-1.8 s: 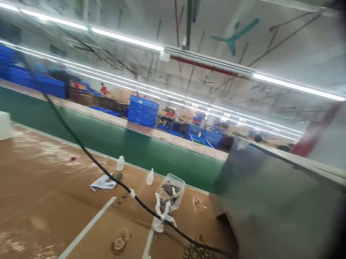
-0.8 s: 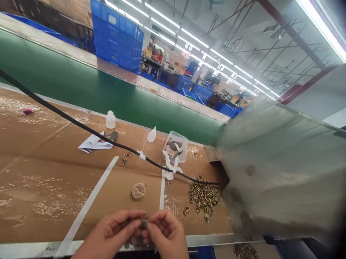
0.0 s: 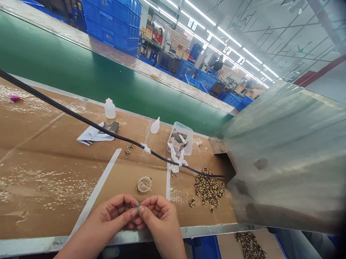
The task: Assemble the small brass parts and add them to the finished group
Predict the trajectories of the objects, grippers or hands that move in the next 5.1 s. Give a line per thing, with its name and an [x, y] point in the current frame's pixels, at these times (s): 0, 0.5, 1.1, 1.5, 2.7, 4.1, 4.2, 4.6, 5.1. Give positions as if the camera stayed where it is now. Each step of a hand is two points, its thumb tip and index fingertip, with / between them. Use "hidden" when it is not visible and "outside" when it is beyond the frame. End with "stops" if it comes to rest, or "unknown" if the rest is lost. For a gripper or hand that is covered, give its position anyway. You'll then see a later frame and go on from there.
small blue metal part: [137, 209] [137, 206] [136, 206] [135, 202] [133, 197] stops
wooden toothpick: [146, 187] [146, 187] [146, 187] [146, 187] [146, 194] [152, 189] [151, 187] [152, 186] [144, 196]
left hand: [142, 208]/[140, 209] [137, 203]/[137, 211] [137, 209]/[141, 202] [133, 208]/[139, 201] [133, 202]/[133, 196] stops
right hand: [140, 207]/[140, 209] [143, 206]/[141, 205] [142, 206]/[138, 209] [150, 201]/[147, 203] [162, 193]/[157, 197] [160, 192]/[157, 192] [159, 190]/[155, 190] [161, 189]/[157, 189] [157, 191]/[154, 198]

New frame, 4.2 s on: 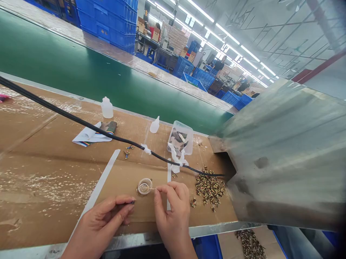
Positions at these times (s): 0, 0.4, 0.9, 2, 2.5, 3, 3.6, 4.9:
small blue metal part: [132, 202] [133, 202] [133, 202] hidden hidden [136, 206] [138, 208] hidden
small brass clasp: [174, 176] [174, 176] [174, 176] [174, 176] [174, 176] [174, 182] [174, 192] hidden
wooden toothpick: [152, 189] [153, 188] [145, 199] [148, 188] stops
right hand: [161, 192]/[157, 193] [163, 191]/[159, 192] [159, 193]/[156, 201] [175, 195]/[173, 193] [195, 193]/[192, 194] [179, 177]/[174, 175] [175, 189]/[174, 191] unknown

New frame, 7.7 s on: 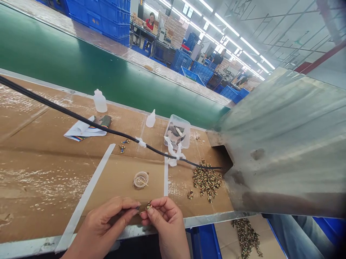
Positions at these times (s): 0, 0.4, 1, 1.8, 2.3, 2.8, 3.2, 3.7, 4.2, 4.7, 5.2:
right hand: [148, 208]/[150, 206] [148, 208]/[150, 209] [160, 201]/[155, 200] [144, 224]/[141, 219] [165, 196]/[160, 198] [156, 210]/[151, 206] [153, 206]/[149, 209] [149, 205]/[145, 200] [146, 205]/[147, 200] [146, 205]/[145, 201] [147, 205]/[145, 205]

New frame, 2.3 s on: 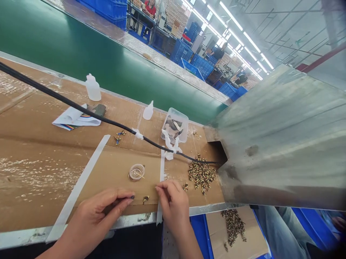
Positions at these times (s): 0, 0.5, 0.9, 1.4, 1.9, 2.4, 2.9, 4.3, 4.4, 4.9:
small brass clasp: [145, 199] [146, 200] [147, 202] [143, 198] [139, 201] [139, 199] [139, 199] [136, 200] stops
left hand: [130, 204]/[133, 196] [130, 204]/[133, 197] [129, 204]/[133, 198] [130, 203]/[134, 198] [128, 203]/[135, 198] [128, 203]/[134, 200] [129, 203]/[135, 199] [130, 205]/[135, 203] stops
right hand: [161, 188]/[156, 191] [152, 201]/[147, 198] [148, 198]/[145, 201] [145, 197]/[141, 192] [142, 197]/[143, 192] [142, 197]/[141, 193] [143, 197]/[140, 197] [137, 200]/[137, 205] stops

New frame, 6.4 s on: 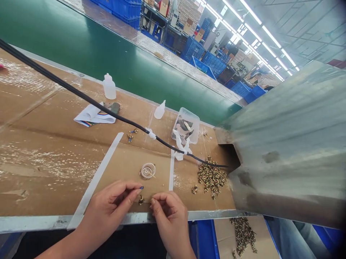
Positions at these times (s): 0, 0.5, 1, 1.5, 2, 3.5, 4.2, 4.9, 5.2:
small blue metal part: [142, 188] [139, 188] [140, 189] [142, 189] [143, 194] [144, 199] [144, 199] stops
small brass clasp: [141, 200] [145, 198] [148, 196] [151, 195] [154, 193] [147, 197] stops
left hand: [138, 192]/[140, 189] [136, 192]/[138, 189] [137, 192]/[139, 189] [139, 194]/[141, 190] [140, 197]/[143, 197] [137, 201]/[144, 201] [137, 201]/[143, 202] [139, 201]/[140, 201] [140, 200]/[141, 201]
right hand: [155, 200]/[151, 202] [142, 206]/[134, 205] [148, 203]/[141, 206] [158, 198]/[152, 203] [157, 193]/[154, 191] [149, 198]/[145, 203] [148, 197]/[143, 205] [146, 199]/[142, 204] [148, 202]/[143, 205]

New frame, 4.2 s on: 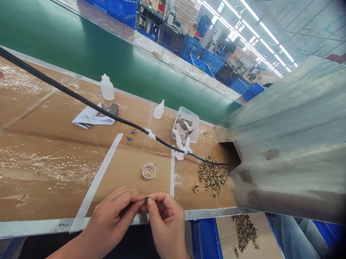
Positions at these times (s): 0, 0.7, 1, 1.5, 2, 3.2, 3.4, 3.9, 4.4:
right hand: [149, 198]/[145, 205] [148, 200]/[144, 205] [149, 203]/[144, 206] [151, 200]/[146, 206] [152, 201]/[144, 208] [152, 204]/[141, 204] stops

